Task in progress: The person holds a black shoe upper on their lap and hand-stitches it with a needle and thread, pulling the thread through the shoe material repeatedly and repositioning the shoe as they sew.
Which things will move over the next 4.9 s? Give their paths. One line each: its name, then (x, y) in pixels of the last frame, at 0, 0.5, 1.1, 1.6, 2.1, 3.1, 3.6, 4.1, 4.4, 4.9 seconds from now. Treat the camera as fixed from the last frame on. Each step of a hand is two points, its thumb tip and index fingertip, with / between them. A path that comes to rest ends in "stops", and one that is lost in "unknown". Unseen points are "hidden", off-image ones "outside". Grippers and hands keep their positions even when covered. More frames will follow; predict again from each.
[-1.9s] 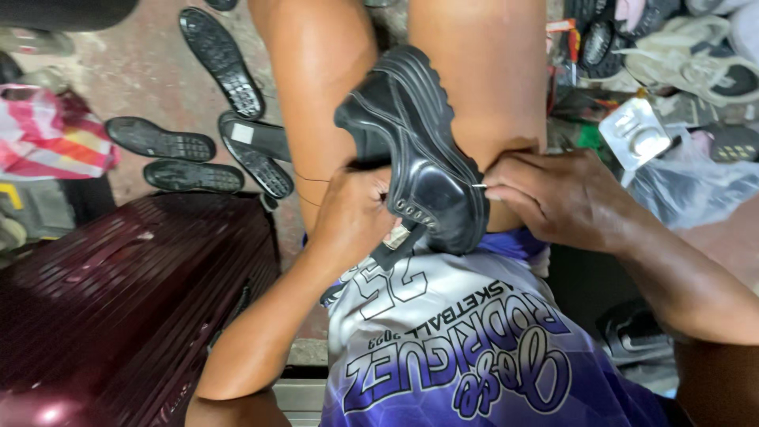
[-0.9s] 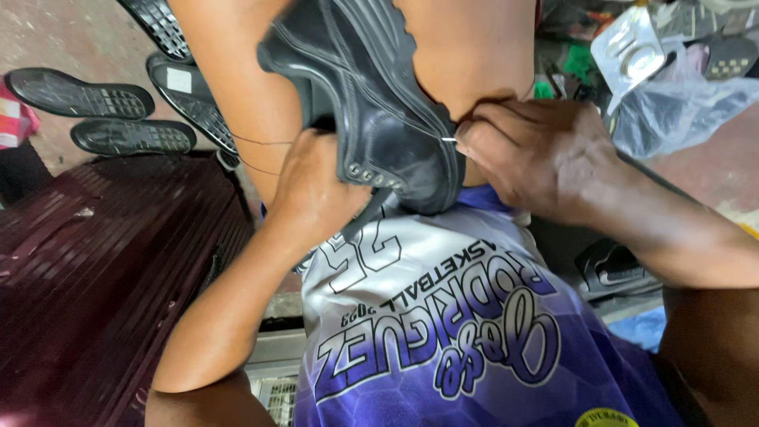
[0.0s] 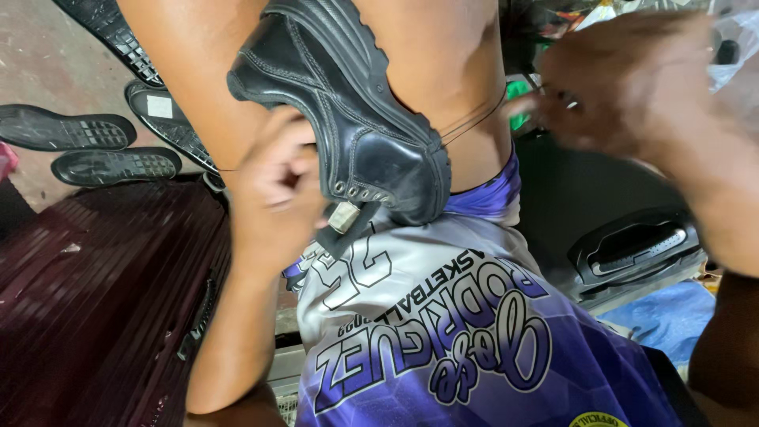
black leather shoe: (350, 116) (333, 108) (331, 96) (330, 102) (327, 96) (341, 101) (342, 105) (343, 108) (344, 109) (339, 99)
stitching awl with brass collar: (557, 102) (537, 126) (521, 138) (613, 18) (553, 67) (464, 138) (460, 134) (502, 148) (486, 139) (451, 140)
black sewing thread: (472, 121) (474, 121) (465, 150) (469, 87) (471, 107) (264, 157) (224, 139) (452, 128) (455, 145) (487, 84)
left hand: (329, 158)/(339, 138) (445, 175)/(460, 144) (420, 161)/(437, 64) (466, 190)/(429, 48) (467, 186)/(445, 39) (218, 153)/(207, 202) (299, 168)/(291, 135) (338, 168)/(331, 153) (332, 177)/(315, 170) (351, 170)/(351, 148)
right hand: (518, 124)/(572, 94) (495, 141)/(570, 125) (481, 160)/(489, 151) (532, 26)/(545, 2) unknown

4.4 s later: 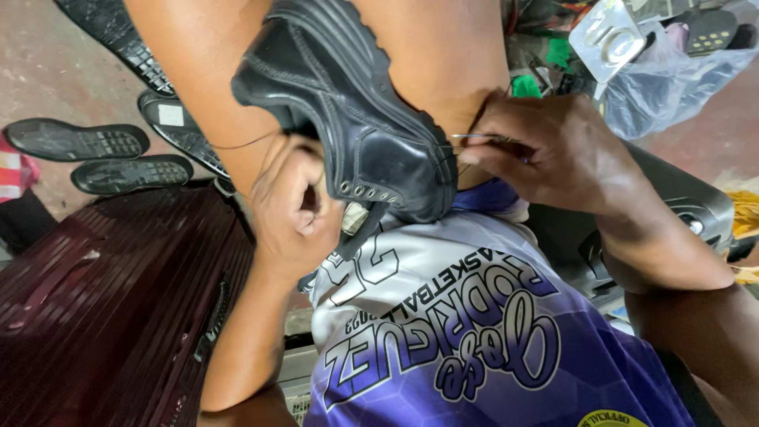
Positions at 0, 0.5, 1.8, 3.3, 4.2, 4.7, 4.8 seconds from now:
stitching awl with brass collar: (496, 140) (461, 141) (519, 147) (462, 148) (448, 151) (443, 150) (438, 147)
black sewing thread: (465, 148) (495, 85) (487, 82) stops
left hand: (343, 184)/(326, 177) (361, 176)/(362, 154) (377, 160)/(381, 139) (394, 166)/(390, 161) (393, 164)/(389, 157) (392, 159)/(387, 154) (392, 157)/(387, 153)
right hand: (463, 158)/(479, 145) (423, 148)/(441, 160) (493, 141)/(473, 121) (488, 166)/(459, 139) (454, 156)/(463, 147) (451, 156)/(458, 149) (449, 151)/(453, 146)

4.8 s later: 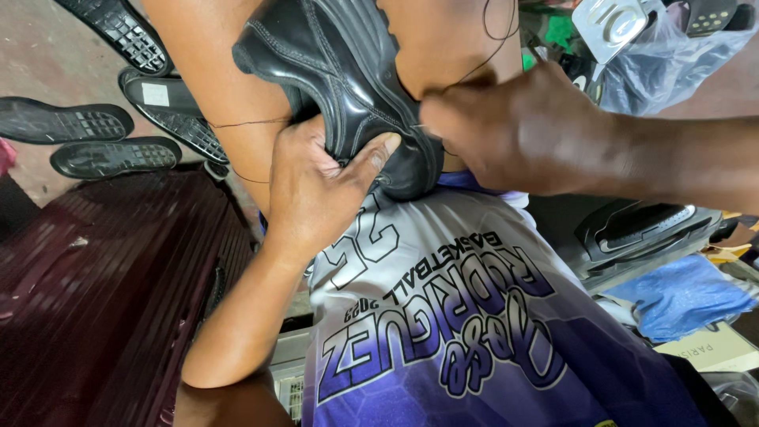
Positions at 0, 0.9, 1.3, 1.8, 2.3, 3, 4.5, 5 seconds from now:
black leather shoe: (346, 89) (350, 99) (354, 97) (353, 107) (355, 94) (357, 92) (359, 70) (359, 66)
stitching awl with brass collar: (439, 128) (491, 107) (495, 103) (497, 107) (460, 117) (452, 121) (561, 99) (544, 111)
black sewing thread: (486, 59) (279, 171) (203, 127) (293, 188) (503, 31) (492, 49) (473, 99) (486, 97)
left hand: (391, 138)/(385, 134) (131, 183)/(131, 195) (323, 178)/(290, 140) (242, 210)/(259, 210) (347, 129)/(347, 131) (367, 147)/(363, 129) (434, 156)/(419, 132) (453, 116)/(450, 101)
right hand: (450, 132)/(454, 127) (462, 116)/(467, 102) (469, 113)/(469, 101) (471, 112)/(472, 100) (447, 124)/(457, 112) (459, 127)/(458, 123) (519, 110)/(586, 86) (480, 167)/(499, 104)

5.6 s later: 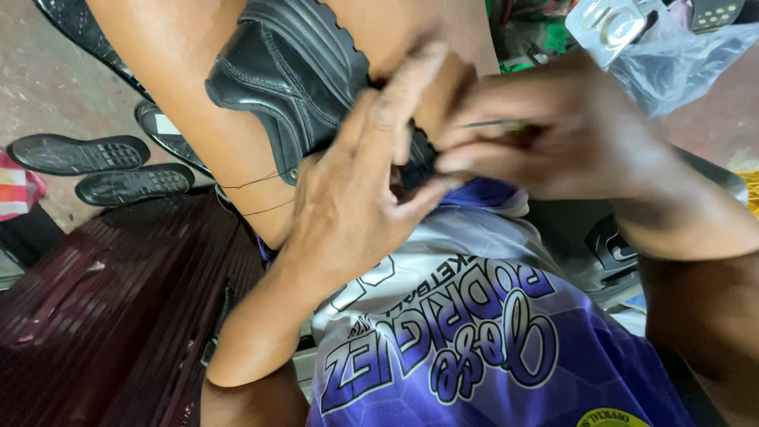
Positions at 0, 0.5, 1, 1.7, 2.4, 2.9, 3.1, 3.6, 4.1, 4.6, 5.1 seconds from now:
black leather shoe: (314, 101) (313, 98) (312, 95) (305, 106) (331, 113) (337, 108) (340, 110) (333, 116) (332, 116) (310, 107) (320, 114)
stitching awl with brass collar: (508, 126) (624, 120) (533, 143) (449, 164) (453, 143) (451, 131) (482, 146) (462, 131) (450, 131) (398, 136) (426, 144)
black sewing thread: (439, 148) (471, 139) (443, 96) (434, 133) (293, 196) (307, 170) (443, 121) (442, 130) (411, 121) (471, 81) (458, 86)
left hand: (446, 178)/(422, 49) (450, 182)/(410, 62) (455, 195)/(384, 38) (444, 181)/(381, 65) (251, 174)/(232, 217) (281, 179)/(269, 155) (345, 179)/(327, 142) (313, 158)/(291, 183) (339, 172)/(332, 161) (315, 182)/(296, 191) (103, 169)/(88, 165)
right hand: (454, 160)/(459, 144) (517, 145)/(513, 127) unknown

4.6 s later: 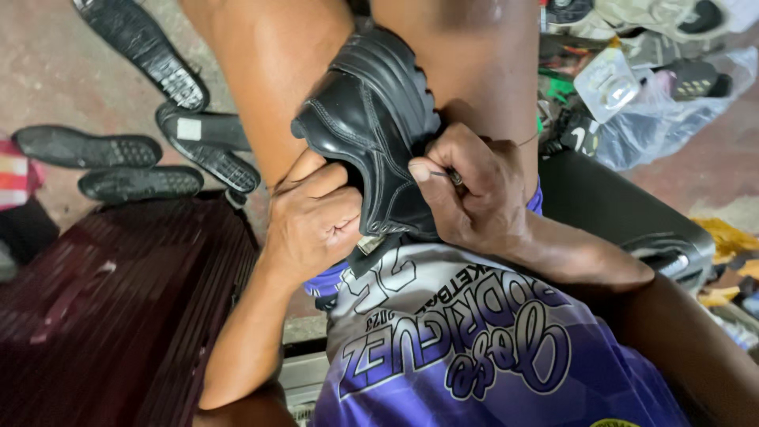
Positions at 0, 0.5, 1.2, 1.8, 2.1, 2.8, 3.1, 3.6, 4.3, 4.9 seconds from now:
black leather shoe: (374, 142) (387, 151) (381, 152) (386, 148) (381, 146) (396, 147) (394, 148) (392, 149) (394, 142) (401, 149)
stitching awl with brass collar: (453, 177) (470, 183) (489, 190) (469, 179) (458, 180) (498, 170) (481, 169) (466, 174) (470, 165) (552, 156)
black sewing thread: (519, 142) (516, 150) (516, 150) (516, 150) (516, 150) (336, 211) (376, 201) (342, 193) (299, 181) (478, 154)
left hand: (366, 204)/(352, 211) (211, 184)/(191, 178) (399, 176)/(397, 167) (411, 185)/(405, 180) (418, 187)/(409, 184) (296, 201)/(312, 213) (369, 170)/(378, 167) (404, 185)/(395, 170) (391, 184)/(384, 173) (415, 200)/(404, 193)
right hand: (417, 158)/(440, 168) (579, 108)/(563, 100) (474, 184)/(451, 167) (476, 188)/(463, 172) (467, 185)/(459, 183) (485, 174)/(497, 169) (465, 174)/(478, 167) (462, 180)/(465, 172) (459, 175)/(482, 154) (519, 163)/(576, 157)

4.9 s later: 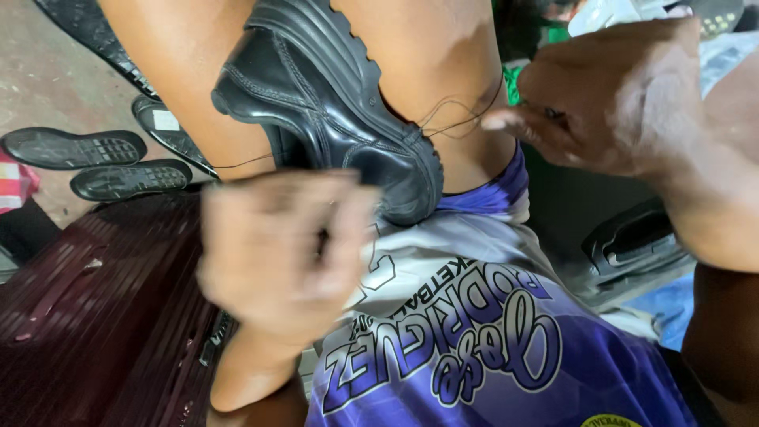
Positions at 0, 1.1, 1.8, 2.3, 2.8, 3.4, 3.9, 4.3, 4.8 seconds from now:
black leather shoe: (330, 116) (316, 99) (317, 97) (335, 116) (333, 121) (340, 123) (337, 121) (335, 116) (283, 94)
stitching awl with brass collar: (543, 114) (460, 144) (485, 133) (510, 122) (450, 138) (495, 155) (456, 137) (459, 128) (387, 138)
black sewing thread: (451, 119) (420, 152) (459, 100) (450, 121) (256, 184) (439, 132) (439, 135) (485, 58) (444, 54)
left hand: (358, 181)/(339, 173) (443, 192)/(407, 57) (460, 193)/(386, 32) (266, 159)/(275, 146) (142, 161)/(141, 216) (349, 167)/(324, 147) (318, 164)/(298, 187) (344, 170)/(337, 144) (315, 182)/(303, 188)
right hand: (504, 125)/(573, 111) (441, 157)/(451, 134) (565, 69)/(570, 34) (492, 149)/(470, 72) (393, 174)/(405, 109) (453, 190)/(440, 89) (427, 164)/(443, 126) (422, 140)/(424, 142) (343, 114)/(377, 127)

